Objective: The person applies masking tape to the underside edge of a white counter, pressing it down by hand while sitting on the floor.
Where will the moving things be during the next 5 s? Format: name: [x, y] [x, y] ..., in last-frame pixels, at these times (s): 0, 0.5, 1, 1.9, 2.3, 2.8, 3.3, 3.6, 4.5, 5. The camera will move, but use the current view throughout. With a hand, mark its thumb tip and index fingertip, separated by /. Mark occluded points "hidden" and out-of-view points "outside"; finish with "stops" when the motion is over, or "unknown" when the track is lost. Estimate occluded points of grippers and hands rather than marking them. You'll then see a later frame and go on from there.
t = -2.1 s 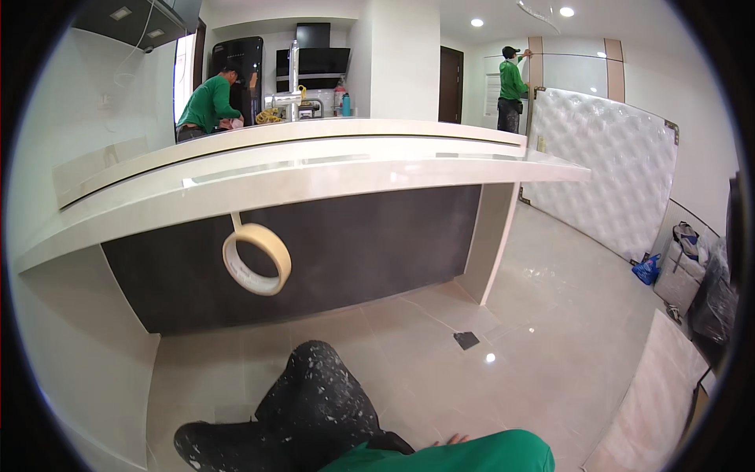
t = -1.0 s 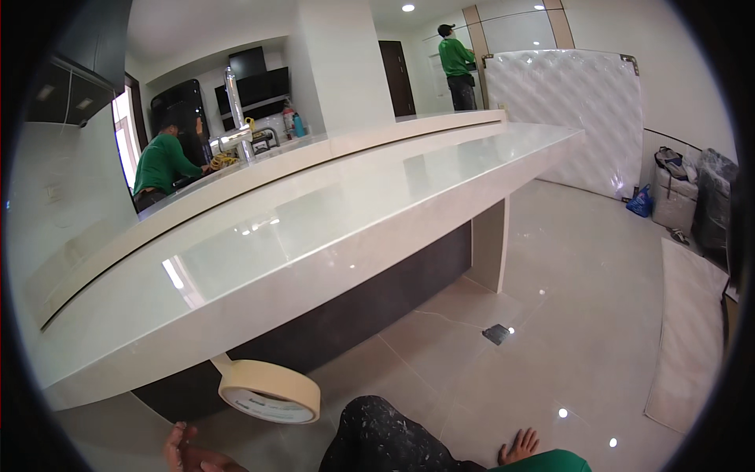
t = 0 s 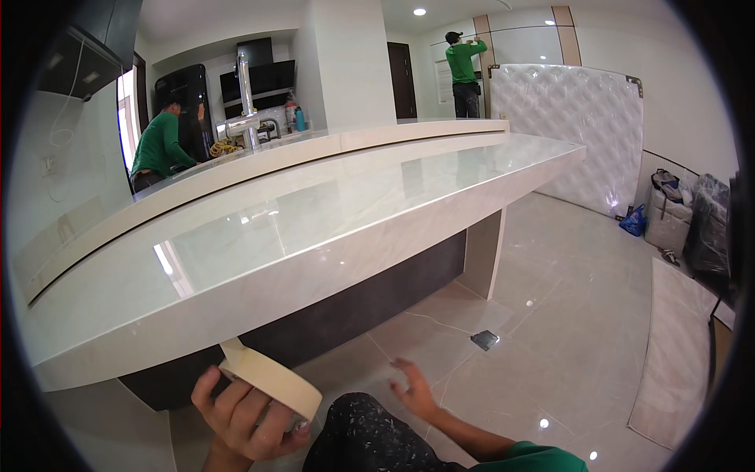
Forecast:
roll of beige masking tape: [271, 387] [251, 377] [227, 381] [203, 380] [199, 367] [164, 340] [208, 317] [215, 325] hidden hidden
left hand: [302, 422]/[281, 403] [273, 401]/[251, 380] [261, 407]/[222, 380] [232, 411]/[205, 386] [235, 391]/[197, 372] [197, 373]/[174, 341] [197, 392]/[178, 353] [203, 318]/[168, 235] [640, 78]/[443, 73] unknown
right hand: [392, 385]/[396, 366] [353, 429]/[353, 403] [351, 431]/[352, 405] [348, 431]/[350, 404] [322, 343]/[315, 319] [217, 374]/[206, 302] [215, 370]/[218, 307] [220, 379]/[227, 313] [242, 371]/[241, 313] [239, 369]/[241, 311]

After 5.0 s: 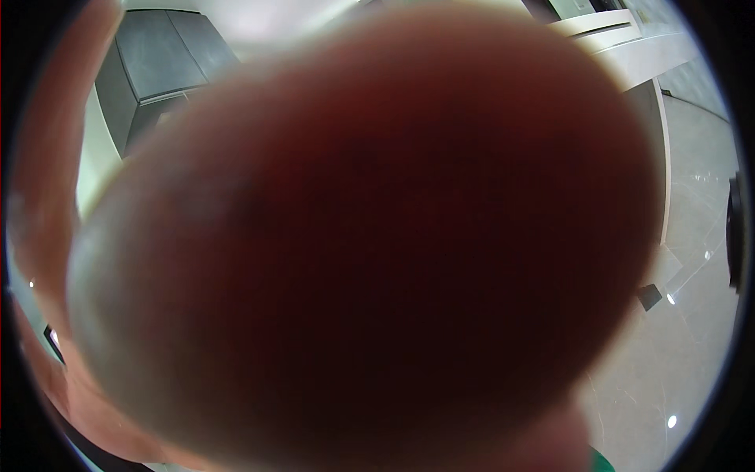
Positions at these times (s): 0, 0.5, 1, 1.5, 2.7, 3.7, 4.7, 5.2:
roll of beige masking tape: hidden [337, 298] [352, 289] hidden [311, 314] [267, 314] stops
left hand: [44, 260]/[117, 102] [97, 229]/[158, 121] [225, 273]/[216, 158] [344, 254]/[295, 179] [272, 260]/[260, 237] [263, 250]/[247, 217] [279, 252]/[259, 223] [277, 251]/[258, 222]
right hand: [343, 327]/[347, 281] [348, 326]/[354, 283] [370, 331]/[378, 288] [383, 315]/[398, 274] [301, 354]/[316, 309] [265, 348]/[261, 303] [266, 342]/[261, 308] [267, 336]/[260, 306]

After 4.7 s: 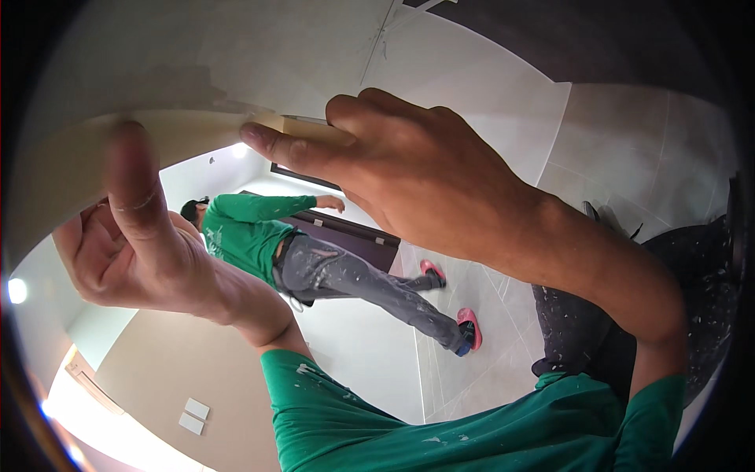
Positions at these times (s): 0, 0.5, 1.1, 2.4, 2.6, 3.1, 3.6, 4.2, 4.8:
roll of beige masking tape: [314, 131] [313, 126] [314, 126] [336, 124] [335, 123] [330, 123] [370, 128] [367, 132] [363, 130]
left hand: [128, 119]/[94, 118] [128, 118]/[91, 119] [251, 120]/[169, 112] [221, 107]/[149, 105] [218, 104]/[145, 103] [235, 105]/[160, 104] [274, 107]/[247, 108] [300, 117]/[268, 108] [312, 121]/[276, 108]
right hand: [341, 170]/[288, 132] [334, 165]/[284, 130] [359, 170]/[291, 136] [364, 160]/[315, 132] [357, 150]/[307, 122] [347, 148]/[309, 126] [380, 165]/[345, 149] [376, 164]/[342, 152] [372, 159]/[338, 150]

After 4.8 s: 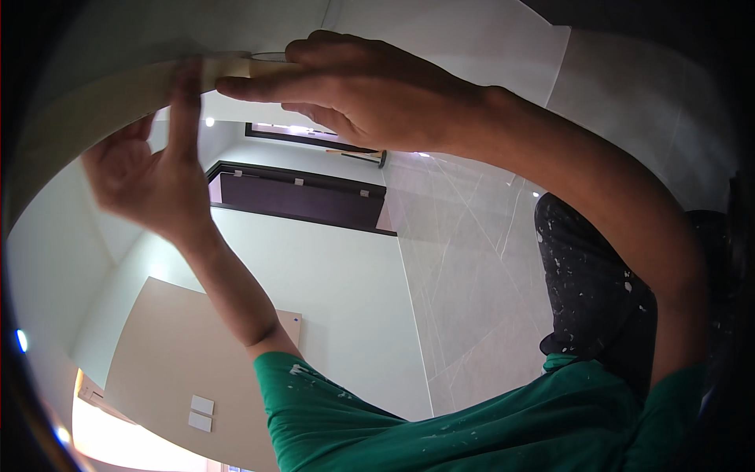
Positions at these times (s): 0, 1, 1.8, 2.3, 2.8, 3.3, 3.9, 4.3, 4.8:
roll of beige masking tape: [274, 64] [314, 35] [268, 46] [278, 43] [339, 46] [300, 47] [294, 47] [288, 48] [358, 62]
left hand: [185, 69]/[133, 70] [120, 85]/[89, 83] [98, 101]/[84, 94] [96, 113]/[90, 102] [109, 120]/[115, 102] [148, 74]/[120, 74] [165, 54]/[129, 55] [233, 43]/[193, 35] [237, 39]/[198, 25]
right hand: [294, 102]/[240, 100] [319, 72]/[258, 50] [287, 72]/[237, 62] [293, 69]/[248, 55] [343, 82]/[296, 58] [315, 71]/[274, 56] [306, 65]/[267, 55] [310, 72]/[264, 48] [363, 85]/[330, 59]

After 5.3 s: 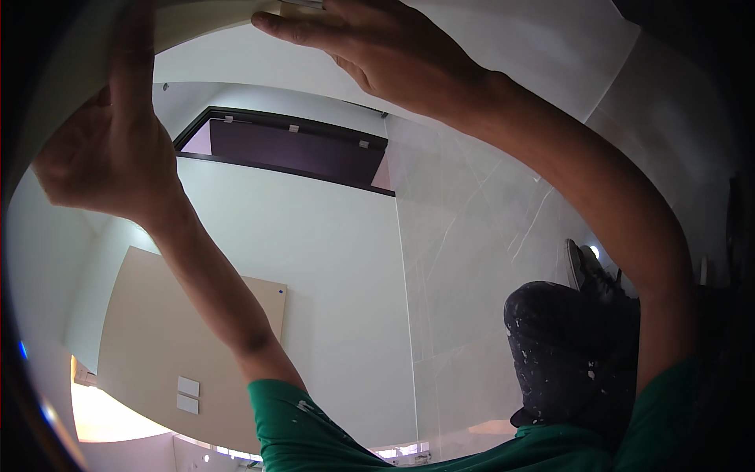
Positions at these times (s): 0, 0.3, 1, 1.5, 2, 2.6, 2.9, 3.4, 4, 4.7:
right hand: [342, 35]/[270, 8] [339, 25]/[265, 7] [339, 30]/[279, 12] [331, 24]/[274, 8] [325, 35]/[279, 8] [376, 31]/[340, 9] [346, 28]/[314, 4] [341, 22]/[308, 1] [339, 23]/[305, 5] [346, 18]/[315, 4]

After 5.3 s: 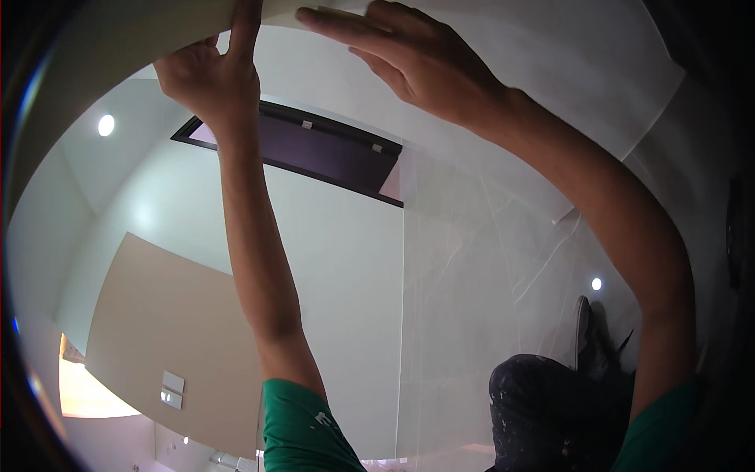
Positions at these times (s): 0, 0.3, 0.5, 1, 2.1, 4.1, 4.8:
roll of beige masking tape: [348, 13] [385, 28] [388, 26] hidden hidden [496, 56] [496, 56]
left hand: [239, 2]/[195, 1] [237, 4]/[196, 4] [234, 8]/[195, 7] [220, 12]/[189, 10] [248, 12]/outside outside [331, 29]/[386, 3]
right hand: [359, 50]/[311, 24] [385, 59]/[338, 29] [398, 54]/[353, 28] [351, 19]/outside [350, 24]/outside [605, 149]/[591, 81] unknown

